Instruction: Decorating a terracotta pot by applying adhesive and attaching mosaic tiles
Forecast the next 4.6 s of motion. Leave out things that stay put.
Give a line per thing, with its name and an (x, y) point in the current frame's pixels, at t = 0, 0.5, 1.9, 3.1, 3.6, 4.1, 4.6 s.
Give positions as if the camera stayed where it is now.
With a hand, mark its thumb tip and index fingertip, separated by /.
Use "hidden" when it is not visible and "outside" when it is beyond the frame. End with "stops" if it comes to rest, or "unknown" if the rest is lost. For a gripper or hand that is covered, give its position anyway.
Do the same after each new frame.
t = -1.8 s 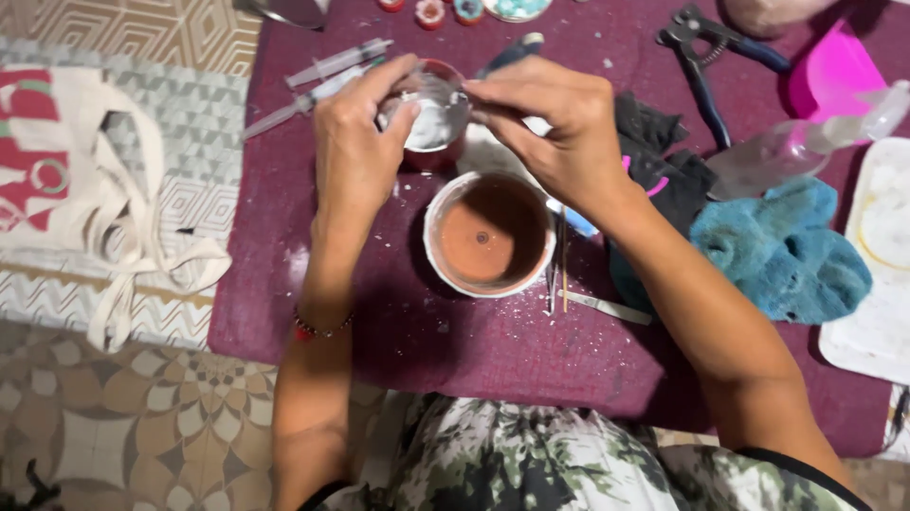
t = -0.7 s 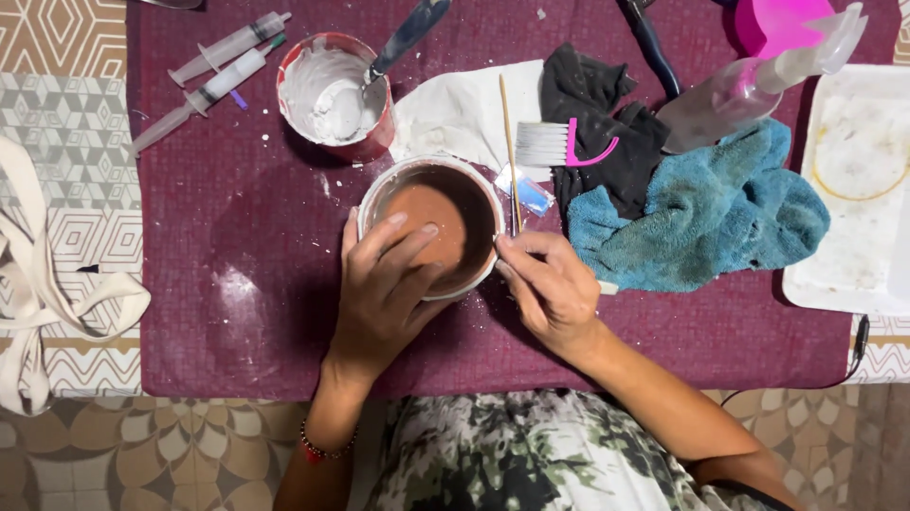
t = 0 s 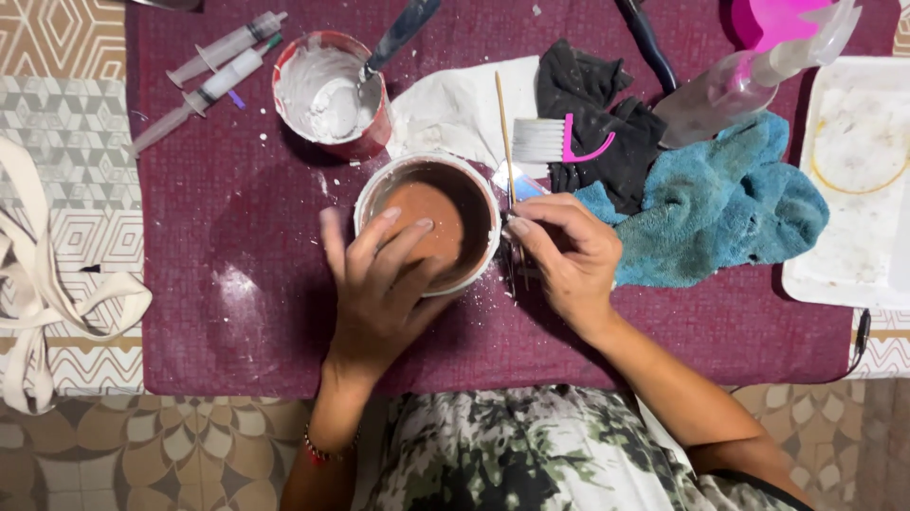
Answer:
left hand: (469, 292)/(438, 259) (503, 255)/(486, 231) (483, 258)/(480, 257) (512, 260)/(520, 228) (496, 269)/(473, 249) (489, 268)/(473, 260) (476, 277)/(467, 262)
right hand: (518, 223)/(519, 215) (522, 227)/(521, 218) (517, 226)/(496, 213) (526, 196)/(501, 184) (511, 190)/(488, 201) (506, 277)/(495, 279) (506, 285)/(493, 252)

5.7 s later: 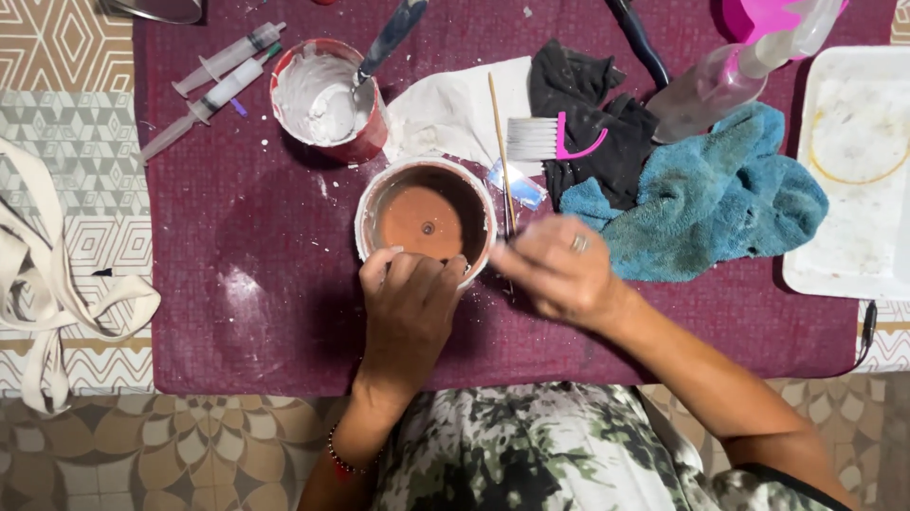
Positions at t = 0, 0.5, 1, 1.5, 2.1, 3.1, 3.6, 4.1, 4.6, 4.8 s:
spoon with dark blue handle: (375, 55) (375, 55) (329, 48) (324, 19) (319, 37) (381, 3) (318, 15) outside stops
left hand: (466, 272)/(461, 263) (424, 259)/(384, 229) (367, 146)/(281, 40) (376, 142)/(284, 41) (370, 151)/(284, 43) (300, 112)/(331, 82) (330, 97)/(319, 71) (319, 79)/(290, 43) (300, 68)/(243, 15) (312, 70)/(277, 26)
right hand: (520, 283)/(489, 253) (488, 172)/(486, 123) (296, 54)/(343, 62) outside/(352, 12) (309, 18)/(357, 59) outside (341, 3)/outside (314, 96)/(289, 36) (304, 79)/(286, 48) (309, 69)/(289, 51)

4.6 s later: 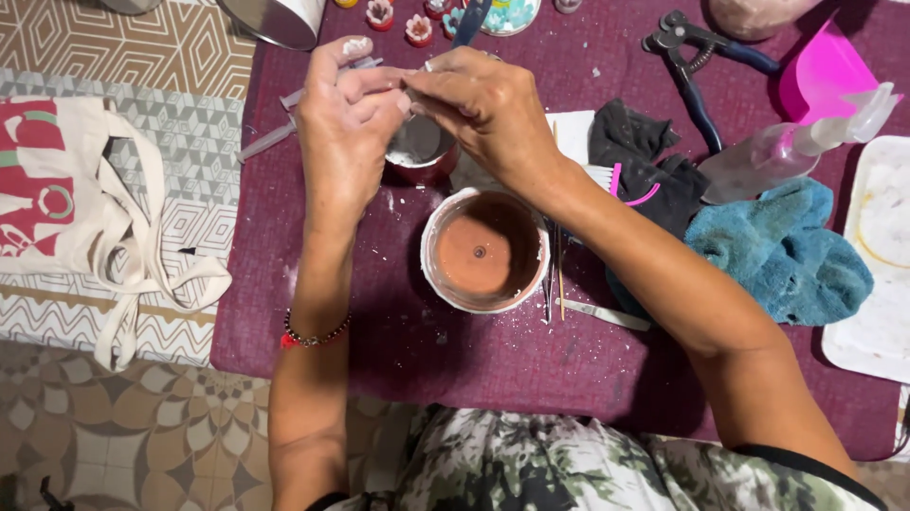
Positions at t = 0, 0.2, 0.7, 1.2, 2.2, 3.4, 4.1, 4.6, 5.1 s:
left hand: (407, 96)/(371, 50) (415, 98)/(396, 60) (423, 113)/(419, 82) (484, 275)/(477, 289) (510, 265)/(513, 272) (508, 266)/(514, 268) (555, 263)/(529, 224) (520, 288)/(507, 285) (506, 292)/(494, 286)
right hand: (410, 105)/(403, 79) (416, 98)/(404, 82) (474, 160)/(476, 145) (564, 266)/(567, 258) (544, 227)/(535, 219) (545, 252)/(536, 236) (585, 246)/(581, 230) (555, 256)/(549, 237) (549, 277)/(540, 259)

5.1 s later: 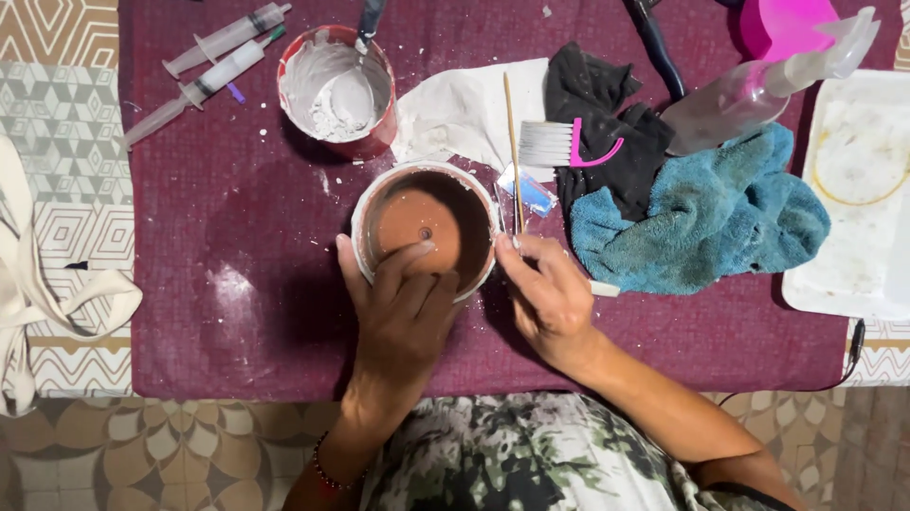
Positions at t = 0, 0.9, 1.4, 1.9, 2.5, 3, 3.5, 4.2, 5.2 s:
left hand: (467, 285)/(453, 280) (494, 256)/(474, 244) (477, 275)/(455, 255) (473, 273)/(456, 259) (478, 267)/(460, 264) (474, 273)/(458, 266) (473, 271)/(460, 266) (489, 262)/(505, 237) (490, 279)/(478, 268)
right hand: (512, 260)/(501, 243) (526, 215)/(518, 197) (494, 210)/(486, 193) (499, 234)/(482, 211) (500, 289)/(483, 268) (497, 262)/(490, 248) (499, 297)/(499, 271) (541, 229)/(568, 189) (508, 227)/(534, 180)

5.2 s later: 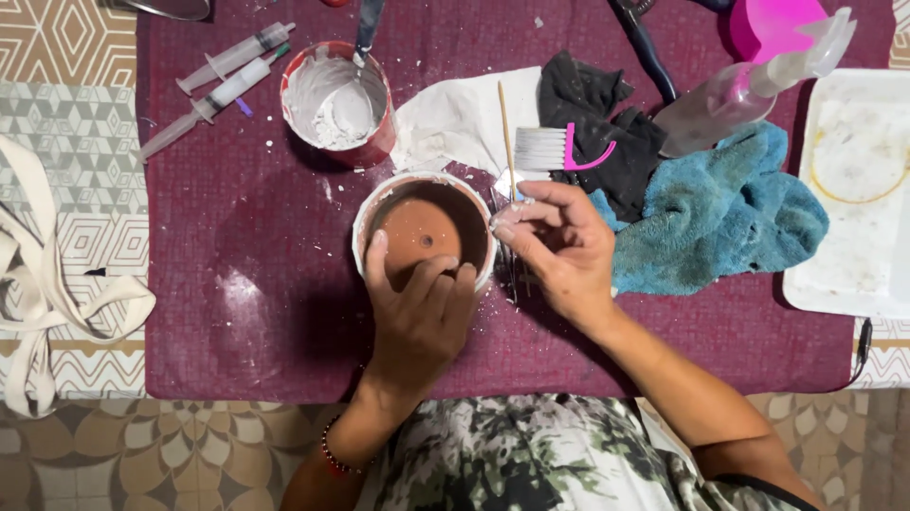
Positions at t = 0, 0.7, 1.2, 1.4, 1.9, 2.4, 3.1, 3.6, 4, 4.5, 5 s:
left hand: (484, 279)/(472, 268) (486, 280)/(471, 265) (497, 271)/(493, 231) (495, 284)/(491, 256) (479, 281)/(461, 277) (478, 283)/(459, 280) (461, 290)/(450, 274) (471, 268)/(477, 258) (472, 265)/(476, 256) (478, 267)/(476, 257) (470, 267)/(478, 257)
right hand: (502, 229)/(526, 183) (526, 283)/(513, 258) (516, 241)/(526, 205) (515, 257)/(520, 226) (518, 282)/(513, 258) (514, 249)/(508, 222) (518, 257)/(558, 216) (514, 204)/(549, 155) (506, 232)/(532, 190) (508, 279)/(520, 261) (535, 240)/(553, 171)

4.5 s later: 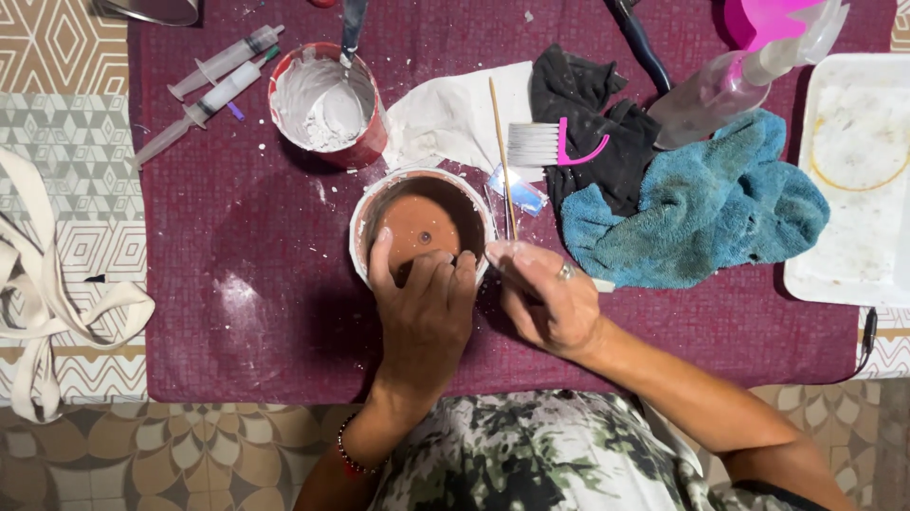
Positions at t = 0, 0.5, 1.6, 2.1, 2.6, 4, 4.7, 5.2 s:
spoon with dark blue handle: (350, 43) (350, 43) (350, 43) (350, 43) (350, 43) (285, 3) (338, 18) (369, 27)
left hand: (470, 264)/(467, 254) (462, 264)/(470, 253) (462, 257)/(467, 258) (461, 262)/(466, 257) (476, 277)/(468, 249) (366, 153)/(267, 34) (370, 148)/(276, 40) (371, 158)/(266, 38)
right hand: (501, 275)/(511, 256) (526, 236)/(541, 165) (512, 300)/(493, 262) (515, 290)/(505, 243) (524, 250)/(528, 191) (267, 24)/outside unknown

